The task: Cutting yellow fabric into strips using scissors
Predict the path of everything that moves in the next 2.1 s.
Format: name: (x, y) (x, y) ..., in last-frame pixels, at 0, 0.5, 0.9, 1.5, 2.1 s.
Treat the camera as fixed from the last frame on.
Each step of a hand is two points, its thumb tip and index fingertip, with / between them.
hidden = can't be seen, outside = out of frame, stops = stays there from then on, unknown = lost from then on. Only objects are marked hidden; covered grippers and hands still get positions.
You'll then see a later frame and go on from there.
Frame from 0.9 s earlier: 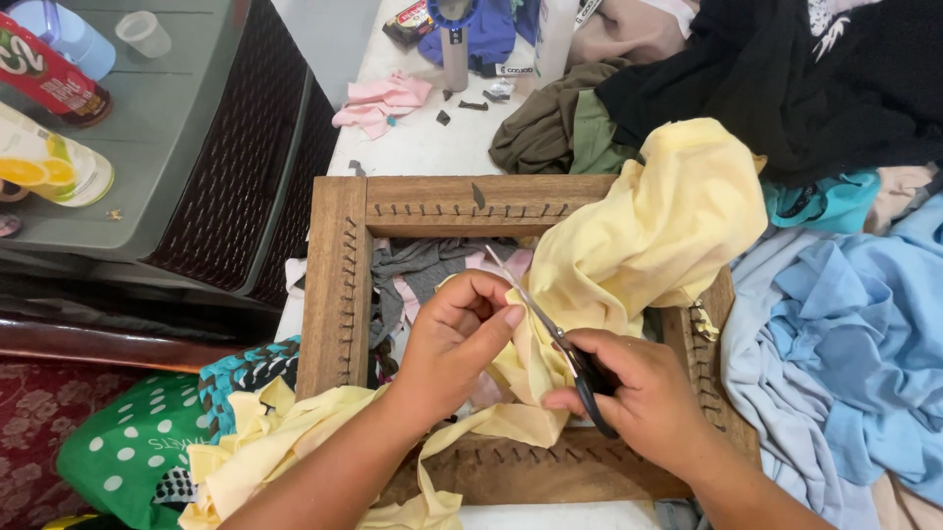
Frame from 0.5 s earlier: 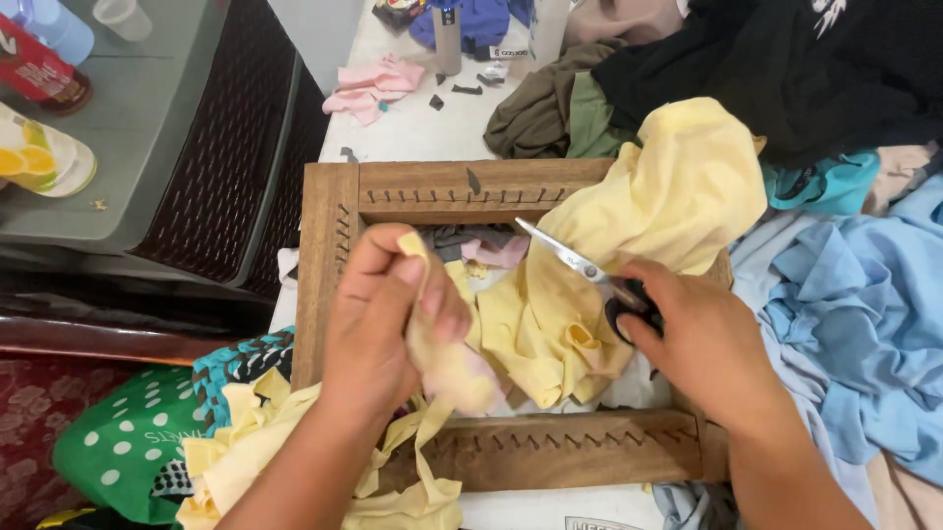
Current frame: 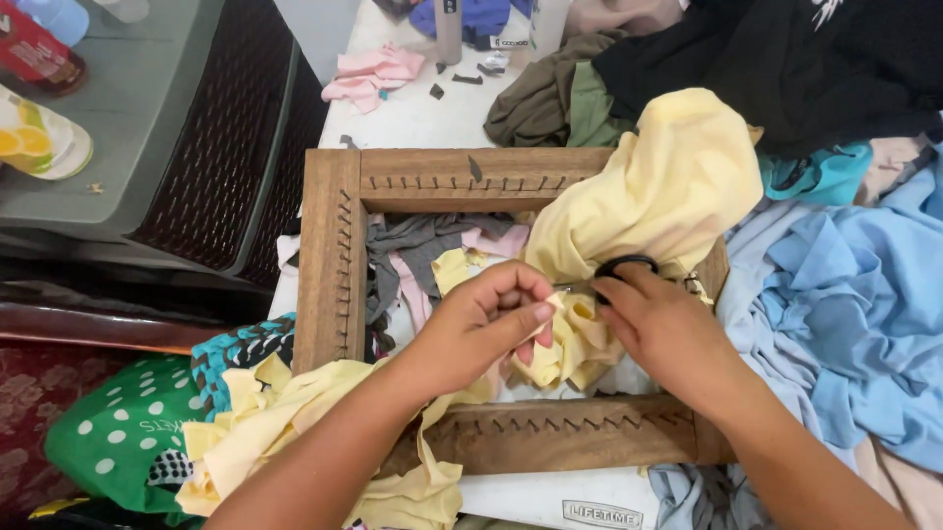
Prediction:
yellow fabric strip: (483, 380) (498, 360) (507, 342) (505, 340) (533, 320)
left hand: (548, 314)/(554, 299) (544, 304)/(547, 293) (534, 293)/(537, 280) (537, 297)/(534, 284) (542, 306)/(543, 295)
right hand: (603, 312)/(595, 282) (635, 295)/(626, 297) (535, 305)/(533, 283) unknown

